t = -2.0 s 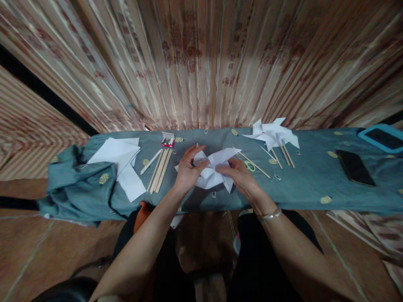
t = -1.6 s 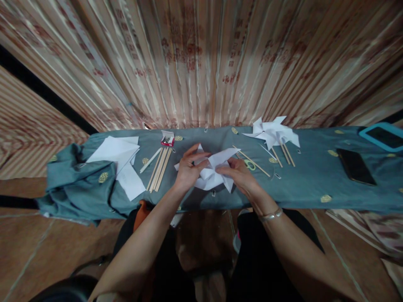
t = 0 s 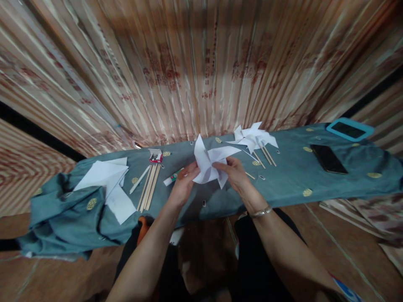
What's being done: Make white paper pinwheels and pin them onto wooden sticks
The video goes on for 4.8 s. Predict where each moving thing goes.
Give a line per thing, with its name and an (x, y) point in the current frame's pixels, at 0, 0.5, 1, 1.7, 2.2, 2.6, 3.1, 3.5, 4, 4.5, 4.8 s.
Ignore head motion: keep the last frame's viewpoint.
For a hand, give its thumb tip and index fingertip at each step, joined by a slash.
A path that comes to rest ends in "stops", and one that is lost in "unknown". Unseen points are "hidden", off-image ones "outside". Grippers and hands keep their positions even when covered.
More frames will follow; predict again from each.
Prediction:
white paper pinwheel: (210, 164) (206, 173) (203, 175) (201, 173) (201, 175) (199, 176) (180, 167) (107, 162) (101, 164) (103, 163) (105, 163)
left hand: (200, 168)/(206, 162) (208, 178)/(205, 175) (206, 177)/(202, 170) (202, 175)/(199, 172) (202, 177)/(199, 173) (200, 177)/(197, 171) (179, 169)/(175, 166) (110, 165)/(100, 161) (103, 167)/(95, 163) (105, 167)/(97, 163) (107, 166)/(100, 163)
right hand: (213, 165)/(214, 160) (208, 175)/(208, 167) (205, 177)/(204, 169) (205, 176)/(206, 168) (203, 178)/(203, 170) (202, 178)/(200, 169) (203, 165)/(202, 164) (167, 160)/(164, 163) (153, 164)/(154, 162) (150, 164)/(149, 158) (149, 162)/(149, 157)

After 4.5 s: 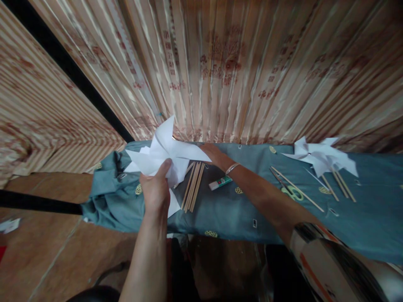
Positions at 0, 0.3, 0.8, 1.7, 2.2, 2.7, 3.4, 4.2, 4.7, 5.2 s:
white paper pinwheel: (169, 154) (171, 154) (173, 154) (177, 155) (197, 156) (232, 164) (243, 168) (267, 184) stops
left hand: (172, 159)/(162, 152) (174, 159)/(164, 152) (176, 159)/(165, 152) (181, 160)/(172, 154) (201, 160)/(192, 156) (234, 167)/(225, 160) (246, 171)/(239, 168) (273, 188)/(267, 185) (273, 190)/(267, 186) (274, 192)/(270, 189)
right hand: (196, 159)/(194, 152) (195, 156)/(194, 150) (193, 154)/(193, 149) (216, 153)/(215, 154) (256, 187)/(258, 190) (257, 191)/(254, 194) (277, 183)/(273, 185) (278, 192)/(277, 193) stops

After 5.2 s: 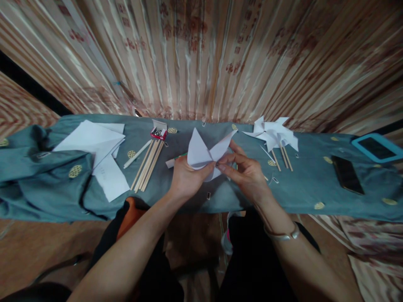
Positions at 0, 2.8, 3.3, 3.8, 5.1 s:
white paper pinwheel: (212, 159) (212, 160) (212, 164) (213, 165) (211, 168)
right hand: (218, 164)/(219, 165) (217, 165)/(227, 143) (218, 168)/(224, 147) (218, 170)/(222, 151) (215, 171)/(217, 162)

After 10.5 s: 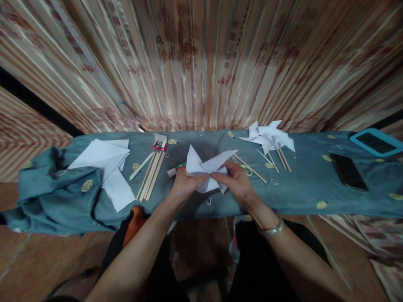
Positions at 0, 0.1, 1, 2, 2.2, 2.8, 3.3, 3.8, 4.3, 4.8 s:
white paper pinwheel: (208, 172) (208, 172) (206, 173) (216, 165) (214, 166) (199, 196) (218, 186) (222, 189) (219, 186) (219, 166)
small metal thumbtack: (210, 174) (210, 176) (207, 176) (218, 168) (216, 169) hidden hidden hidden hidden (220, 166)
wooden stick: (156, 177) (156, 177) (156, 177) (156, 174) (156, 173) (173, 170) (203, 183) (210, 184) (210, 185) (203, 199)
right hand: (210, 175)/(213, 169) (210, 176)/(212, 170) (207, 176)/(209, 169) (219, 169)/(222, 163) (218, 170)/(219, 163) (210, 196)/(206, 181) (232, 182)/(233, 173) (234, 188)/(234, 176) (233, 181)/(234, 172) (222, 166)/(221, 160)

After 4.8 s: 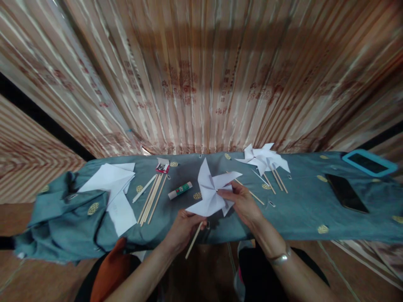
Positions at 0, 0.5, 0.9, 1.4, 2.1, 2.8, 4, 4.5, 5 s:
white paper pinwheel: (215, 191) (206, 213) (206, 220) stops
wooden stick: (201, 223) (203, 254) (209, 259) (208, 258) (208, 255) (210, 259) (211, 255) (213, 256) (208, 257)
left hand: (210, 216)/(206, 222) (211, 243)/(208, 239) (212, 246)/(211, 240) (210, 243)/(212, 239) (209, 240)/(212, 238) (213, 256)/(218, 261) (214, 253)/(220, 260) (215, 254)/(221, 258) (211, 258)/(217, 259)
right hand: (217, 191)/(218, 185) (206, 211)/(205, 207) (208, 217)/(206, 214) (210, 218)/(208, 212) stops

